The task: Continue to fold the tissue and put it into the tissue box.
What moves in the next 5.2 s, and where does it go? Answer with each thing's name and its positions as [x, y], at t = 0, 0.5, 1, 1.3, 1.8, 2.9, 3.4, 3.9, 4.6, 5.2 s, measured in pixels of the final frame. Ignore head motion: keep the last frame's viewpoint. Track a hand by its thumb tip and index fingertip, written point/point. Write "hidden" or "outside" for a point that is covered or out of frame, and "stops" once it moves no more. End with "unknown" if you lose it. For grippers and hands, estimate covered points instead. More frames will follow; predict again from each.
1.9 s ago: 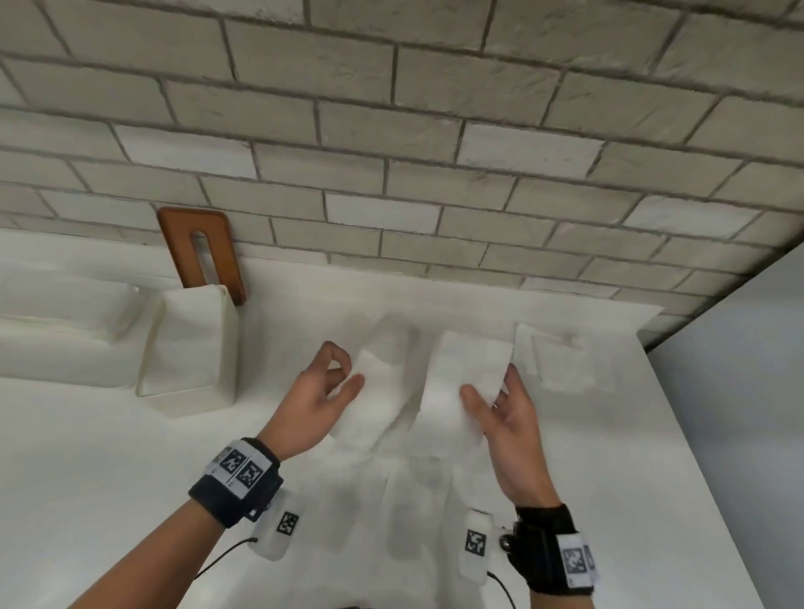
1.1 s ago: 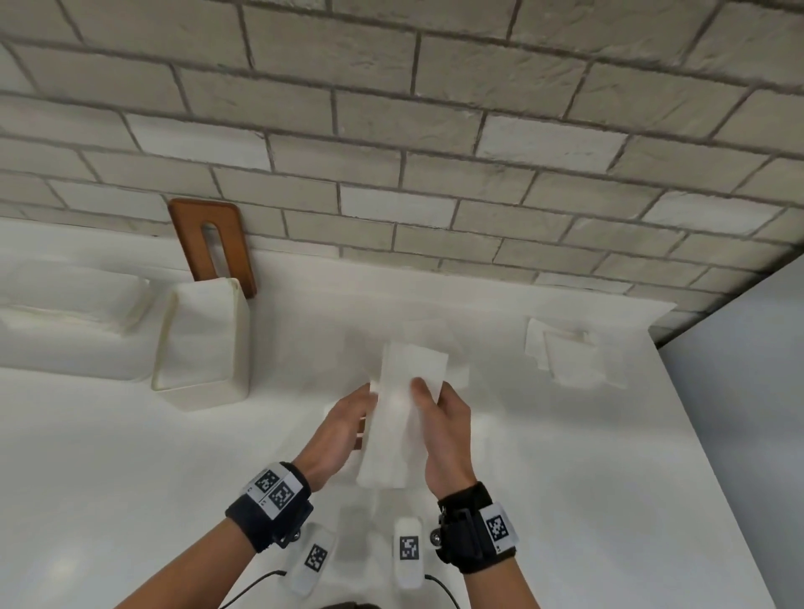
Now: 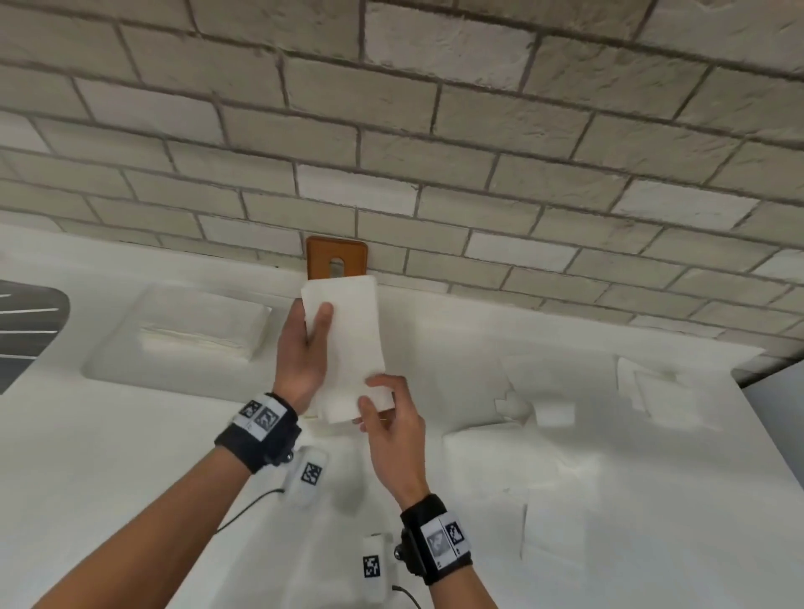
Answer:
white tissue: [348, 345] [332, 349] [334, 362] [334, 362] [334, 362] [334, 362] hidden hidden hidden hidden
white tissue: [496, 458] [496, 458] [496, 458] [509, 452] [500, 447] [450, 431] [417, 385] [334, 357] [341, 368] [339, 376]
left hand: [324, 301]/[327, 302] [343, 390]/[343, 358] [467, 438]/[456, 418] [469, 449]/[467, 444] [454, 442]/[465, 451] [412, 443]/[420, 424] [399, 359]/[394, 320] [317, 324]/[324, 312] [317, 367]/[353, 337] [343, 348]/[357, 323]
right hand: [365, 399]/[371, 383] [369, 391]/[372, 382] [547, 410]/[574, 410] [553, 399]/[558, 396] [532, 439]/[520, 410] [482, 434]/[483, 407] [451, 424]/[447, 402] [345, 397]/[335, 386] [299, 447]/[310, 422] [376, 417]/[371, 402]

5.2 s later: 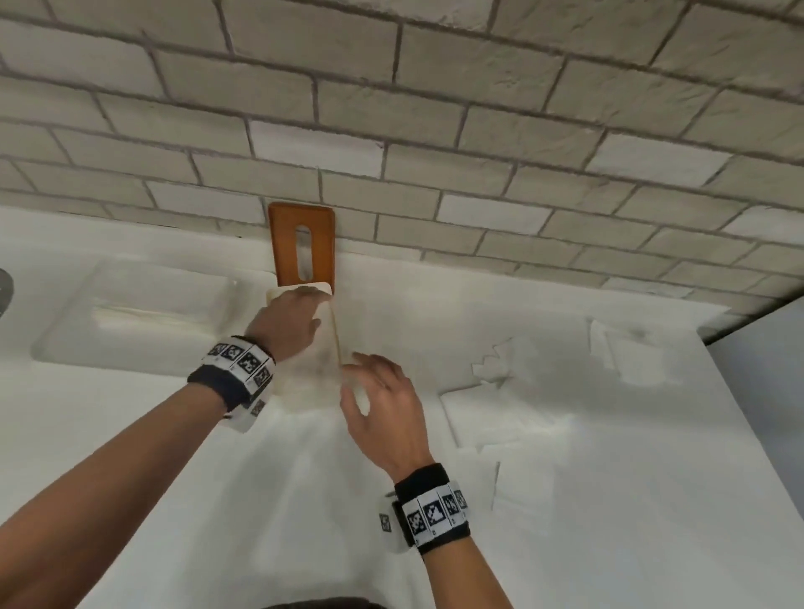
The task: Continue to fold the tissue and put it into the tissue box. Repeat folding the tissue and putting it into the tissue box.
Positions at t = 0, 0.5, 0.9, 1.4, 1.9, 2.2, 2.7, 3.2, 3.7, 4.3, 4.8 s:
white tissue: [312, 349] [300, 332] [300, 332] [300, 332] [300, 332] [300, 332] [300, 332] [300, 332] [300, 332] [300, 332] hidden
white tissue: [525, 485] [569, 459] [604, 439] [688, 428] [589, 431] [561, 427] [442, 390] [355, 386] [334, 382] [332, 366] [307, 321]
white tissue: [484, 414] [484, 414] [509, 397] [520, 373] hidden hidden hidden hidden hidden hidden hidden
left hand: [313, 320]/[328, 294] [483, 435]/[473, 387] [521, 394]/[511, 398] [561, 372]/[546, 347] [563, 390]/[566, 371] [531, 363]/[539, 361] [430, 374]/[423, 340] [355, 376]/[352, 342] [315, 340]/[344, 331] [278, 312]/[340, 319] [290, 270]/[274, 264]
right hand: [347, 388]/[342, 373] [520, 462]/[552, 468] [605, 436]/[615, 437] [685, 403]/[703, 384] [599, 413]/[605, 386] [567, 413]/[572, 383] [466, 342]/[478, 327] [375, 368]/[386, 362] [363, 355]/[374, 362] [360, 330]/[370, 343] [325, 361]/[325, 350]

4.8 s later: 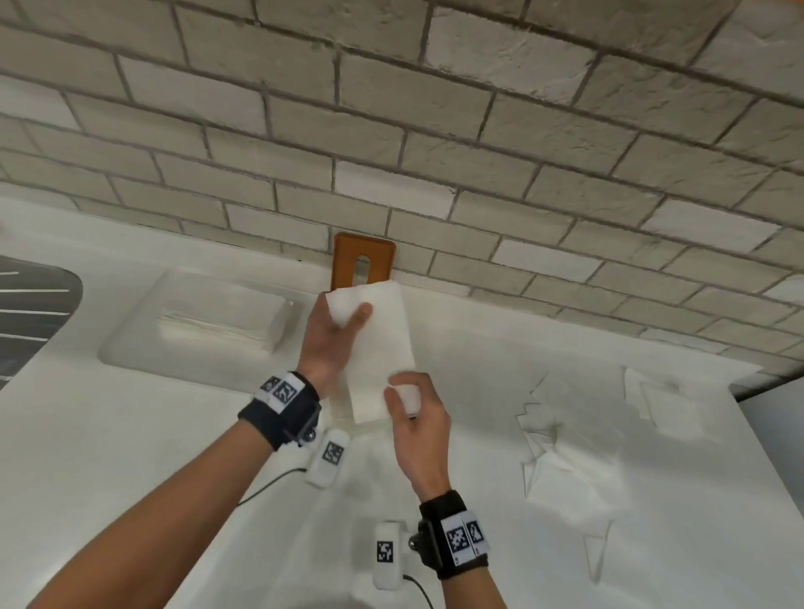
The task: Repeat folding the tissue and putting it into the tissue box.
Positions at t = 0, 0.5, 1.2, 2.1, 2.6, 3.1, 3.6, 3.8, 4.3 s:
white tissue: [377, 349] [355, 353] [355, 362] stops
white tissue: hidden [562, 482] [562, 482] [675, 452] [655, 479] [542, 451] [536, 427] [513, 416] [448, 398]
white tissue: [622, 552] [622, 552] hidden [693, 537] hidden hidden hidden hidden hidden
white tissue: hidden hidden hidden hidden hidden [572, 416] [625, 399] [573, 437] hidden
left hand: [368, 300]/[351, 293] [375, 379]/[371, 344] [563, 481]/[544, 469] [671, 445]/[657, 430] [661, 436]/[651, 430] [541, 424]/[538, 419] [530, 400]/[526, 399] [520, 397]/[534, 394] [434, 369]/[442, 362]
right hand: [393, 389]/[396, 379] [385, 387]/[382, 376] [626, 561]/[630, 529] [743, 524]/[752, 519] [655, 469]/[667, 463] [583, 405]/[594, 403] [624, 393]/[634, 398] [588, 410]/[592, 386] [473, 382]/[511, 352]

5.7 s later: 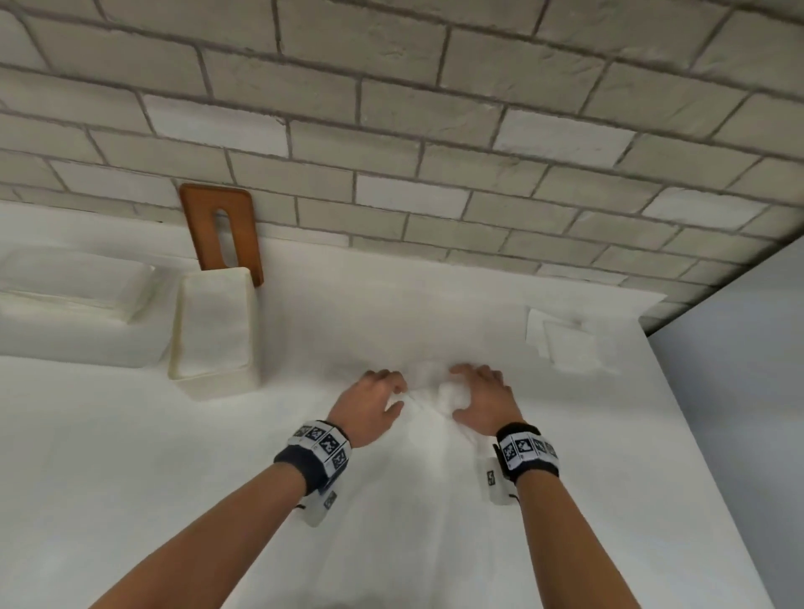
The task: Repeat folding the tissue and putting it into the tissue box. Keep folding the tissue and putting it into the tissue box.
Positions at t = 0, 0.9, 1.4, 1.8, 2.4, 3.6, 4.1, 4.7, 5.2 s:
white tissue: [431, 387] [474, 384] [474, 379] [420, 359] [201, 310] [222, 324] stops
white tissue: hidden hidden hidden hidden [447, 393] [463, 413] [569, 384] [484, 413] [387, 357]
white tissue: hidden hidden hidden hidden hidden hidden [437, 389] [466, 357] hidden
left hand: [398, 400]/[403, 388] [465, 366]/[454, 354] [470, 359]/[463, 336] [410, 327]/[419, 324] [180, 262]/[168, 226] [439, 426]/[438, 404] [428, 386]/[402, 406] [449, 353]/[454, 368] [360, 322]/[383, 328]
right hand: [459, 417]/[454, 374] [473, 437]/[463, 433] [481, 342]/[491, 341] [427, 323]/[445, 330] [224, 335]/[219, 323] [471, 434]/[471, 399] [560, 389]/[562, 378] [500, 395]/[499, 398] [405, 331]/[421, 364]

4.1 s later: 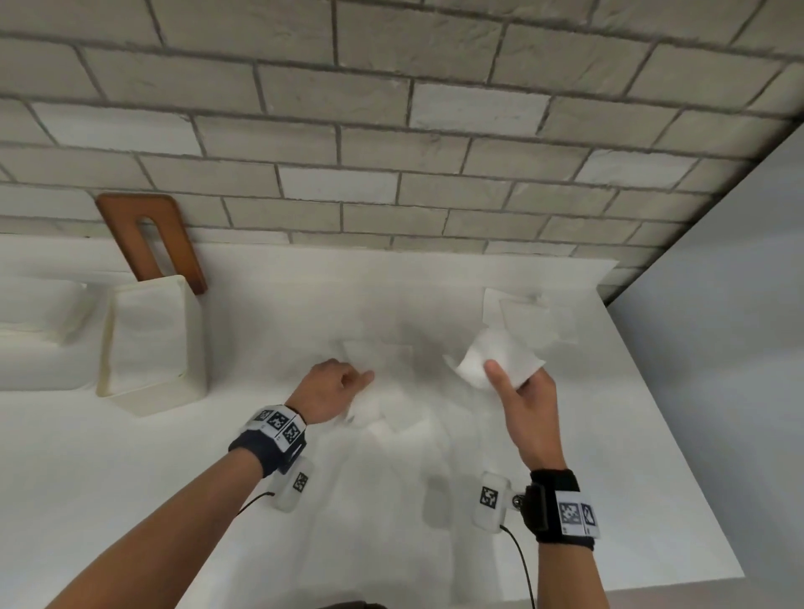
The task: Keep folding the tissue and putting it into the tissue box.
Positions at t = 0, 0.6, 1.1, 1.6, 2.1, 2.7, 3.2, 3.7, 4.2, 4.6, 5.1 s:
white tissue: [496, 357] [414, 395] [306, 349] [123, 315] [133, 307] [145, 331] [145, 331] [145, 331] [145, 331] hidden hidden
white tissue: [381, 377] [402, 341] hidden hidden hidden hidden hidden hidden hidden hidden hidden
white tissue: hidden hidden hidden [333, 375] [333, 375] [373, 373] [340, 357] [303, 358] [224, 328] [87, 322] outside
left hand: [371, 375]/[346, 399] [384, 339]/[390, 353] [277, 316]/[303, 319] [81, 263]/[78, 257] [153, 354]/[159, 321] [299, 377]/[304, 368] [326, 333]/[326, 329] [299, 333]/[291, 355] [224, 319]/[228, 322] [68, 296]/[105, 308] outside/[47, 271]
right hand: [493, 363]/[498, 352] [429, 375]/[429, 378] [322, 320]/[345, 353] [140, 350]/[157, 320] [142, 352]/[151, 336] [374, 379]/[399, 370] [375, 337]/[381, 326] [376, 393]/[387, 364] [280, 301]/[291, 303] [175, 285]/[208, 296] [70, 271]/[91, 289]

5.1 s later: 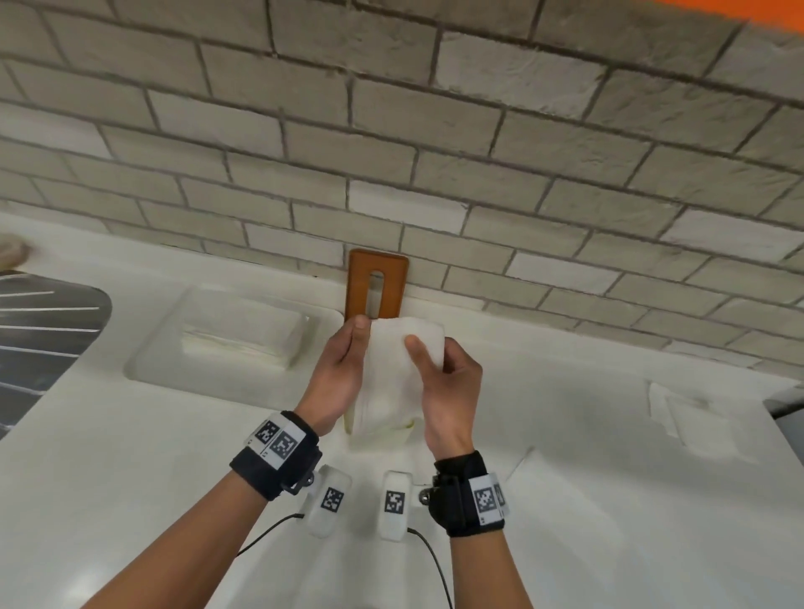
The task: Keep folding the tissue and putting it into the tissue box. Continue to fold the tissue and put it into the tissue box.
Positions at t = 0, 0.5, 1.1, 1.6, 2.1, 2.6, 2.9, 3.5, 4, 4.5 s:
white tissue: [396, 374] [397, 359] [374, 369] [378, 376] [375, 352] hidden hidden hidden hidden hidden
white tissue: [559, 509] [559, 509] [559, 509] [503, 468] [436, 419] [370, 378] [378, 368] [389, 389] stops
white tissue: [699, 426] [699, 426] [699, 426] [699, 426] [699, 426] [699, 426] [699, 426] [699, 426] [691, 420] [629, 492]
left hand: [362, 314]/[387, 333] [387, 322]/[388, 321] [355, 342]/[361, 323] [395, 432]/[399, 366] [446, 432]/[445, 376] [359, 354]/[351, 323] [372, 371]/[385, 348] [404, 367]/[410, 348] [578, 476]/[588, 476] [632, 505]/[628, 498]
right hand: [410, 339]/[415, 354] [419, 337]/[417, 327] [389, 404]/[392, 393] [542, 477]/[547, 443] [429, 410]/[443, 393] [400, 377]/[411, 355] [359, 401]/[366, 393] [433, 431]/[430, 421] [680, 439]/[692, 414] [635, 534]/[626, 506]

